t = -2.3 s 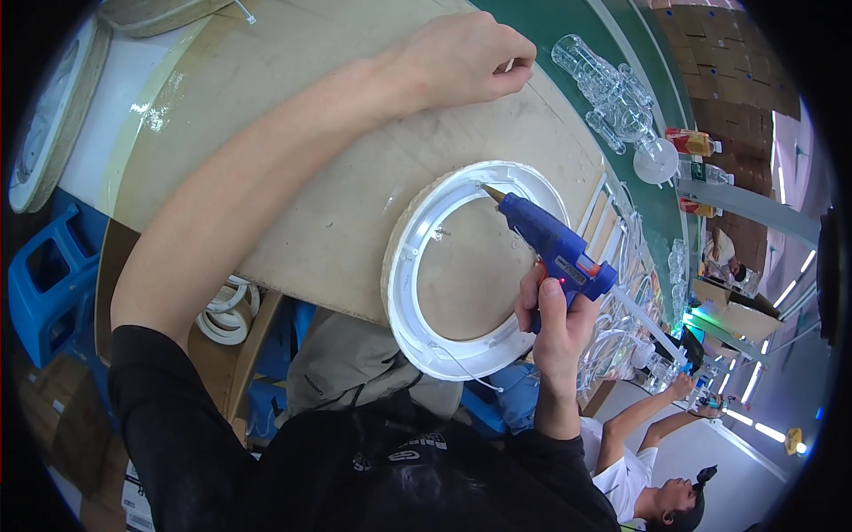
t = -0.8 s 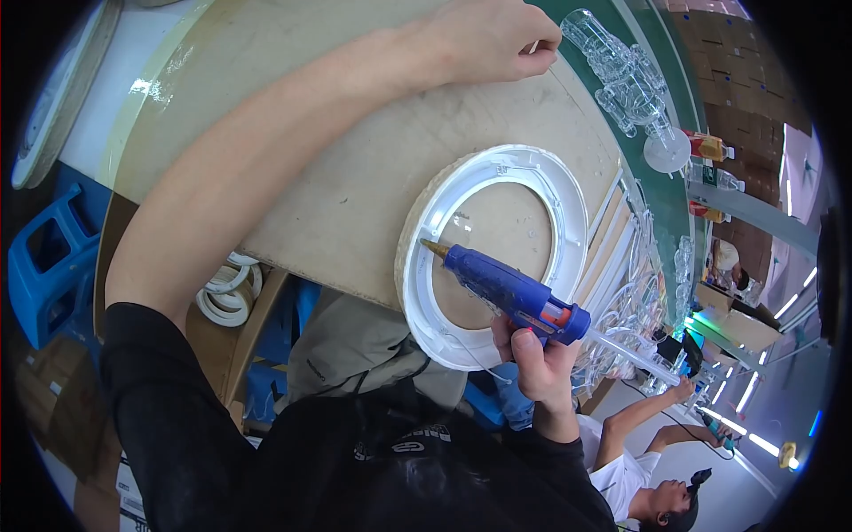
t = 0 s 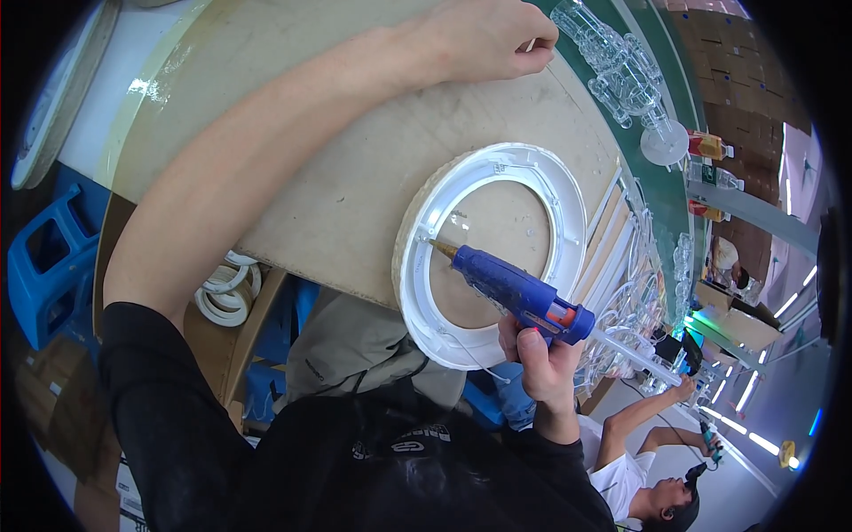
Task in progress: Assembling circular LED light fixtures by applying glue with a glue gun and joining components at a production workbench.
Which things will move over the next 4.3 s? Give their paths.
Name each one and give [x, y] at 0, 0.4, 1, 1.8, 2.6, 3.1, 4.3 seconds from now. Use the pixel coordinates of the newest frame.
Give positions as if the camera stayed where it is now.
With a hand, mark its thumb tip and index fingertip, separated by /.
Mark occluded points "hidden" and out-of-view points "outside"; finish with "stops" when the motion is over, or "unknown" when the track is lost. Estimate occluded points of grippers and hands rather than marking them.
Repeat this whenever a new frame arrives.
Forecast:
blue hot glue gun: [519, 293] [522, 293] [533, 353] [523, 348] [532, 340] [565, 352] [570, 362]
left hand: [543, 49]/[528, 44] [543, 49]/[528, 44] [537, 34]/[528, 27] [533, 31]/[522, 28] [536, 31]/[524, 26] [537, 33]/[524, 27] [541, 41]/[528, 35]
right hand: [513, 334]/[505, 285] [518, 333]/[510, 279] [548, 379]/[532, 330] [544, 371]/[521, 326] [549, 362]/[534, 319] [580, 377]/[564, 343] [581, 387]/[565, 354]

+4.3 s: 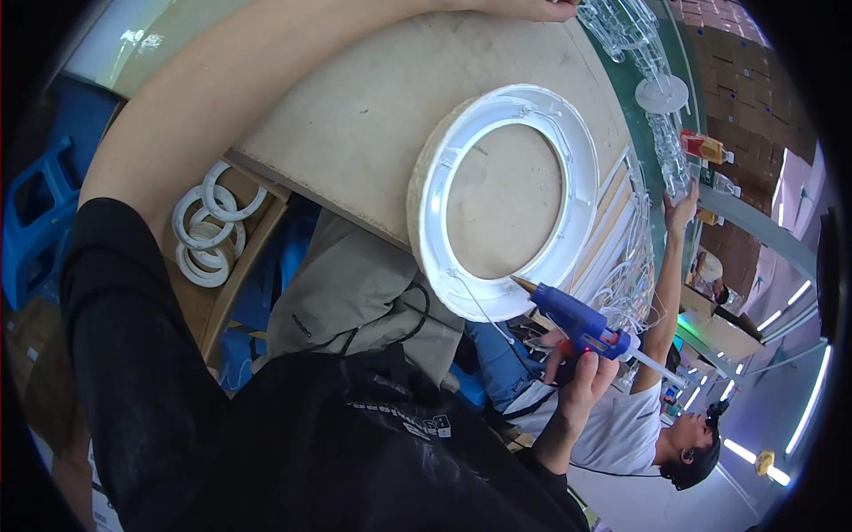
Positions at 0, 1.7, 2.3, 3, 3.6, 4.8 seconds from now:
blue hot glue gun: [578, 323] [566, 337] [564, 338] [576, 345] [610, 287] [610, 287]
right hand: [590, 349]/[571, 316] [574, 361]/[560, 339] [574, 361]/[560, 340] [584, 370]/[578, 339] [619, 310]/[596, 299] [619, 309]/[598, 299]

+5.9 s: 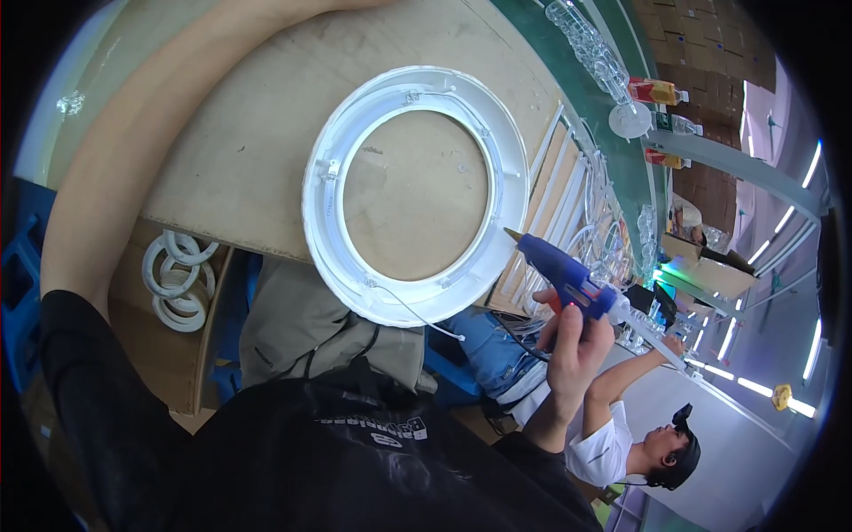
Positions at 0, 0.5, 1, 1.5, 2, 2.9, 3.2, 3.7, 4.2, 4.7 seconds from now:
blue hot glue gun: [566, 277] [580, 203] [569, 176] [566, 174] [570, 174] [572, 170] [568, 172] [570, 187] [586, 260] [553, 244]
left hand: outside outside outside outside outside outside outside outside outside [281, 208]/[283, 132]
right hand: [573, 301]/[563, 276] [600, 229]/[573, 217] [587, 198]/[555, 198] [582, 194]/[554, 205] [583, 196]/[555, 210] [587, 188]/[558, 208] [583, 190]/[554, 208] [586, 208]/[556, 203] [596, 290]/[559, 258] [555, 270]/[533, 253]

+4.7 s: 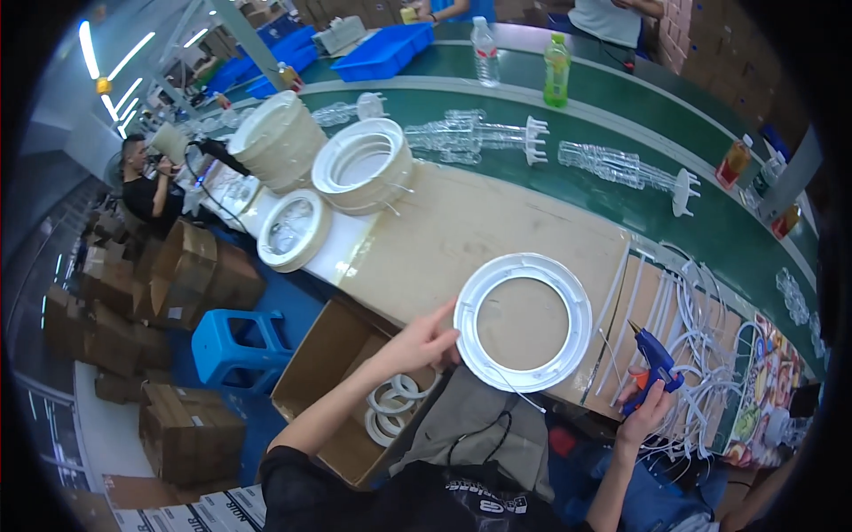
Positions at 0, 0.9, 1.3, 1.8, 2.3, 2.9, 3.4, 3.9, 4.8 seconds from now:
blue hot glue gun: [655, 359] [652, 353] [650, 352] [647, 351] [660, 358] [568, 249] stops
white ring housing with LED strip: [523, 322] [348, 159] [357, 147] stops
left hand: [455, 330]/[461, 298] [311, 189]/[319, 190] [320, 176]/[328, 177] [318, 179]/[323, 179] [347, 361]/[351, 359] [390, 420]/[387, 405] [419, 410]/[411, 409] [425, 412]/[415, 400] [422, 417]/[418, 415]
right hand: [660, 381]/[644, 373] [660, 371]/[643, 367] [658, 374]/[640, 367] [654, 373]/[640, 366] [662, 374]/[648, 365] [575, 249]/[589, 264] [487, 327]/[468, 300] [430, 332]/[410, 294] [425, 335]/[408, 287]

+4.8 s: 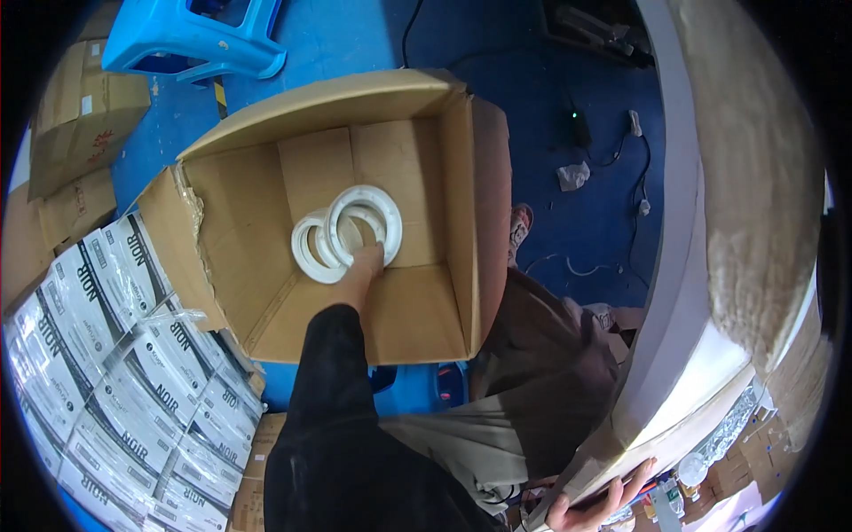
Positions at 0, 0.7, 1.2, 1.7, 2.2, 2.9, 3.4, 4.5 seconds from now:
blue hot glue gun: [653, 484] [653, 484] [653, 484] [653, 484] [653, 484] [666, 476] [676, 472] [619, 502]
bunch of white ring housings: [346, 234] [331, 247] [410, 261] [431, 260] [392, 272] [243, 158] [724, 328] [716, 472]
white ring housing: hidden hidden hidden hidden hidden [97, 202] [790, 407] [737, 484]
left hand: [378, 261]/[375, 252] [333, 240]/[346, 249] [420, 261]/[417, 256] [440, 239]/[438, 246] [390, 283]/[404, 274] [123, 225]/[156, 202] [737, 366]/[735, 338] [725, 493]/[719, 468]
right hand: [561, 495]/[626, 471] [566, 492]/[628, 473] [571, 489]/[633, 472] [574, 495]/[627, 483] [548, 464]/[594, 440] [644, 487]/[651, 483] [653, 486]/[657, 478] [597, 517]/[598, 512]

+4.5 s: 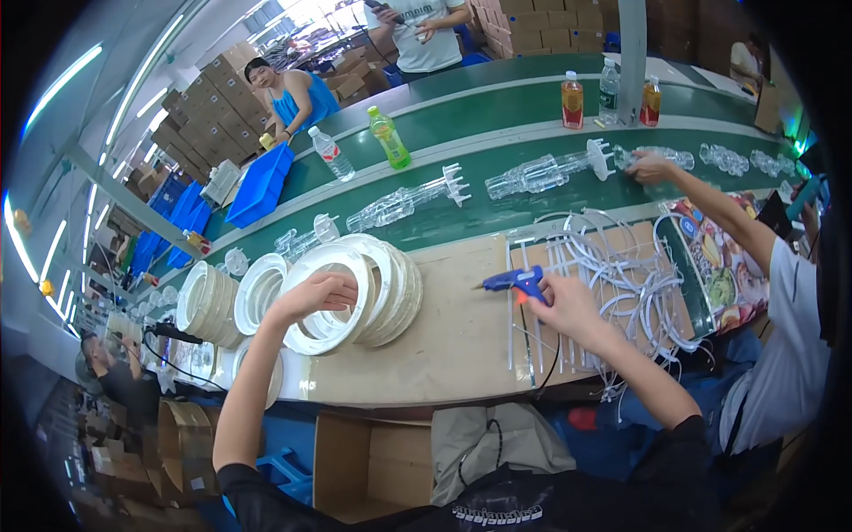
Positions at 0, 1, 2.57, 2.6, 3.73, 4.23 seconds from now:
blue hot glue gun: [519, 282] [551, 265] stops
white ring housing: [324, 298] [465, 358] [470, 340] stops
left hand: [344, 280]/[358, 285] [457, 437]/[481, 403] [423, 386]/[442, 363] stops
right hand: [531, 305]/[541, 299] [563, 331]/[555, 309] [678, 275]/[687, 254] [682, 265]/[691, 246] [681, 240]/[686, 242] [593, 314]/[608, 312]

